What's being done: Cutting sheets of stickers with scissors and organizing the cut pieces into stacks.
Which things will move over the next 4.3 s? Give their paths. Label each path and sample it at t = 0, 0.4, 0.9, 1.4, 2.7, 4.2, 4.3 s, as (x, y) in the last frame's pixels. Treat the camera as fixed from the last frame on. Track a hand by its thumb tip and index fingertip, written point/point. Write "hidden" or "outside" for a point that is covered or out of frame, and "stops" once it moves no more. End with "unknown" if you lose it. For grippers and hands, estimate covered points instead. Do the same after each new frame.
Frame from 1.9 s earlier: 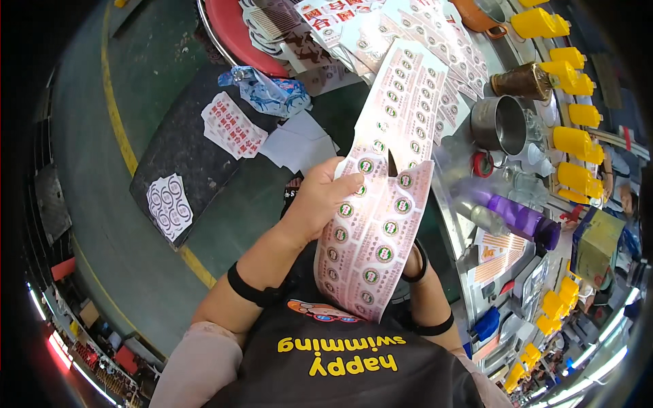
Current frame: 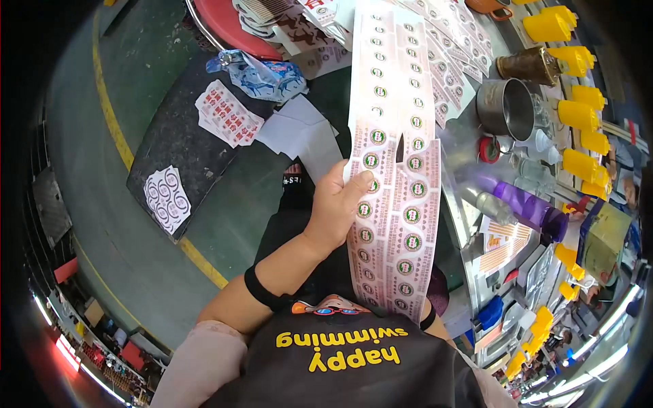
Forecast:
black scissors: (401, 153) (403, 157) (404, 160) (408, 161) (411, 194) (412, 216) (411, 221)
long pink sticker sheet with round logos: (391, 168) (393, 170) (391, 174) (388, 177) (369, 185) (351, 205) (345, 207)
left hand: (370, 176)/(377, 168) (371, 181)/(378, 173) (370, 183)/(379, 176) (360, 173)/(371, 166) (352, 170)/(362, 166) (324, 174)/(321, 181) (321, 171)/(317, 180)
right hand: (388, 209)/(374, 214) (390, 206)/(375, 210) (392, 205)/(375, 208) (400, 205)/(386, 211) (432, 211)/(417, 229) (436, 236)/(430, 250) (432, 240)/(429, 253)

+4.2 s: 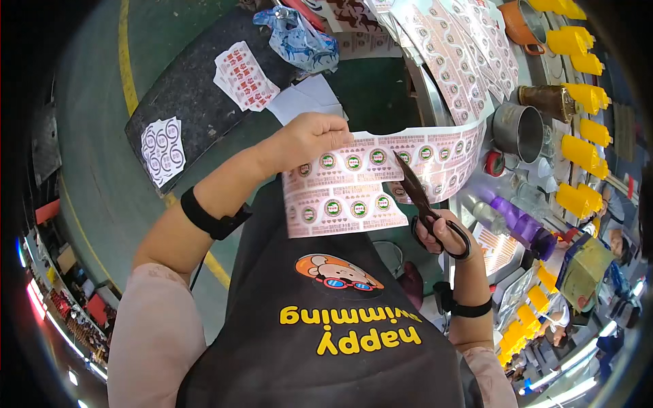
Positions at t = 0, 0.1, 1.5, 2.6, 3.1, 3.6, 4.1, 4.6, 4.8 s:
black scissors: (421, 202) (419, 206) (414, 205) (413, 199) (414, 204) (412, 207) stops
long pink sticker sheet with round logos: (367, 178) (362, 179) (362, 184) (367, 190) (364, 191) (356, 192) stops
left hand: (349, 144)/(342, 150) (348, 139)/(340, 148) (362, 142)/(353, 151) (367, 151)/(361, 159) (364, 152)/(357, 161) (363, 151)/(351, 159) (359, 150)/(349, 157) (359, 150)/(352, 152) (359, 150)/(352, 152)
right hand: (443, 222)/(430, 239) (439, 225)/(428, 241) (431, 224)/(418, 244) (431, 216)/(412, 235) (431, 221)/(422, 236) (429, 223)/(423, 237) (432, 226)/(418, 238) (427, 223)/(420, 240) (423, 223)/(420, 240)

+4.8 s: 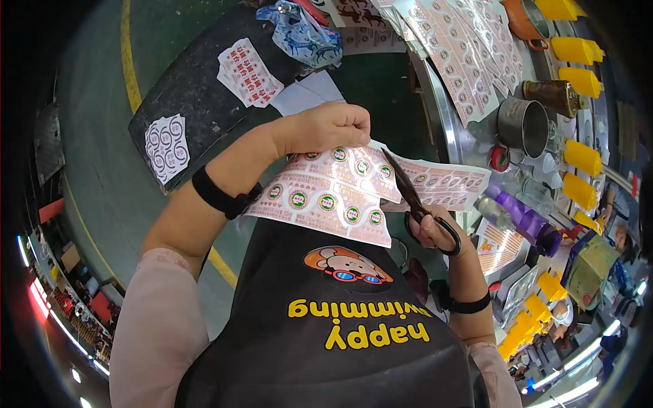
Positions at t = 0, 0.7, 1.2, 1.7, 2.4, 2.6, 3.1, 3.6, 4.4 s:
black scissors: (414, 202) (410, 198) (405, 194) (413, 179) (446, 113) (441, 110) (438, 96) (449, 80) (483, 179)
long pink sticker sheet with round logos: (359, 186) (367, 186) (370, 184) (378, 171) (407, 86) (407, 82) (405, 72) (410, 60) (444, 99)
left hand: (365, 142)/(357, 144) (370, 141)/(363, 146) (368, 139)/(363, 145) (377, 128)/(375, 134) (405, 46)/(403, 51) (405, 45)/(402, 51) (404, 41)/(400, 46) (404, 24)/(404, 31) (488, 113)/(490, 110)
right hand: (429, 217)/(426, 235) (419, 215)/(408, 237) (425, 207)/(379, 231) (428, 195)/(385, 218) (450, 110)/(417, 132) (448, 108)/(410, 129) (448, 97)/(408, 114) (448, 84)/(418, 99) (463, 189)/(470, 199)

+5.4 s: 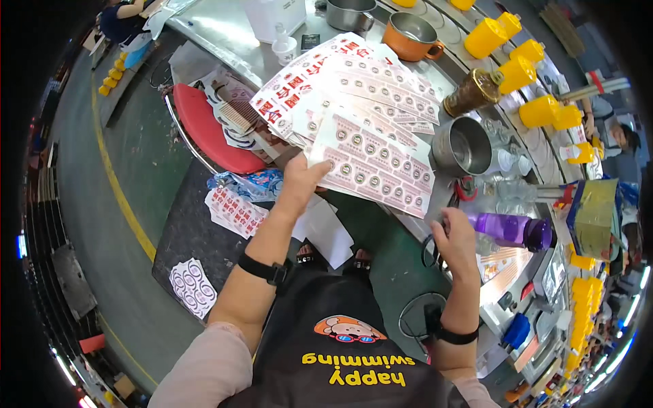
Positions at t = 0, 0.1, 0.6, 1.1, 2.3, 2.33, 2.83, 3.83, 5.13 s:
long pink sticker sheet with round logos: (372, 163) (357, 152) (355, 148) (348, 180) (343, 180) (342, 179) (341, 175) (427, 152) (218, 266)
pile of pink round-logo sticker strips: (380, 97) (380, 97) (380, 97) (387, 94) (384, 132) (383, 133) (382, 147) (454, 137) hidden
left hand: (330, 163)/(329, 154) (320, 146)/(319, 135) (355, 175)/(353, 171) (344, 194)/(343, 180) (341, 199)/(339, 185) (342, 199)/(339, 183) (339, 190)/(332, 175) (403, 184)/(400, 163) (212, 276)/(207, 278)
right hand: (433, 224)/(443, 212) (413, 183)/(420, 165) (386, 155)/(399, 136) (400, 96)/(398, 64) (385, 128)/(390, 105) (384, 131)/(389, 108) (381, 144)/(381, 139) (436, 163)/(440, 140) (346, 237)/(353, 228)

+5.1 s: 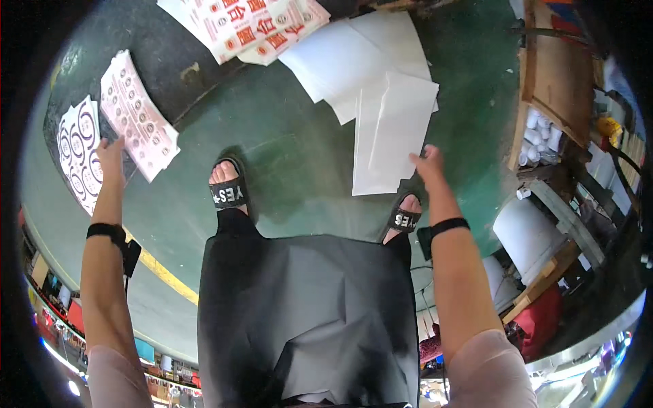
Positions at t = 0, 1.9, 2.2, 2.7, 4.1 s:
orange-striped sheets with white backs: (391, 135) (149, 120) (144, 121) (151, 113) (151, 113)
stack of white-backed sheets: (347, 59) (347, 59) (347, 59) (347, 59) (331, 80)
single white-backed striped sheet: (393, 43) (393, 43) (393, 43) (393, 43) (406, 66)
left hand: (119, 137)/(112, 139) (139, 128)/(142, 122) (127, 141)/(118, 138) (170, 157)/(153, 165) (288, 85)/(282, 82)
right hand: (410, 155)/(426, 147) (370, 113)/(370, 111) (383, 99)/(393, 79) (361, 118)/(373, 93) (414, 61)/(427, 55)

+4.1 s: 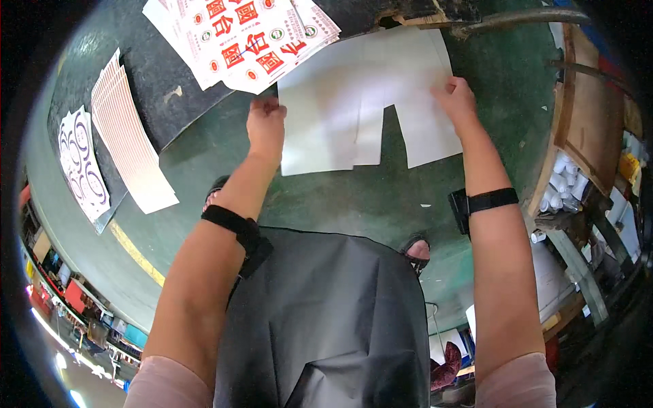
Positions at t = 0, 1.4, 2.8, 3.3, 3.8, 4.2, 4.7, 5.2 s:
stack of white-backed sheets: (332, 107) (308, 131) (295, 200) hidden hidden hidden hidden hidden
single white-backed striped sheet: (423, 97) (426, 95) (274, 347) hidden hidden hidden hidden hidden
left hand: (282, 109)/(276, 105) (276, 156)/(280, 145) (314, 215)/(317, 184) (277, 375)/(273, 327) unknown
right hand: (432, 86)/(447, 80) (436, 128)/(462, 118) (327, 235)/(332, 199) outside unknown

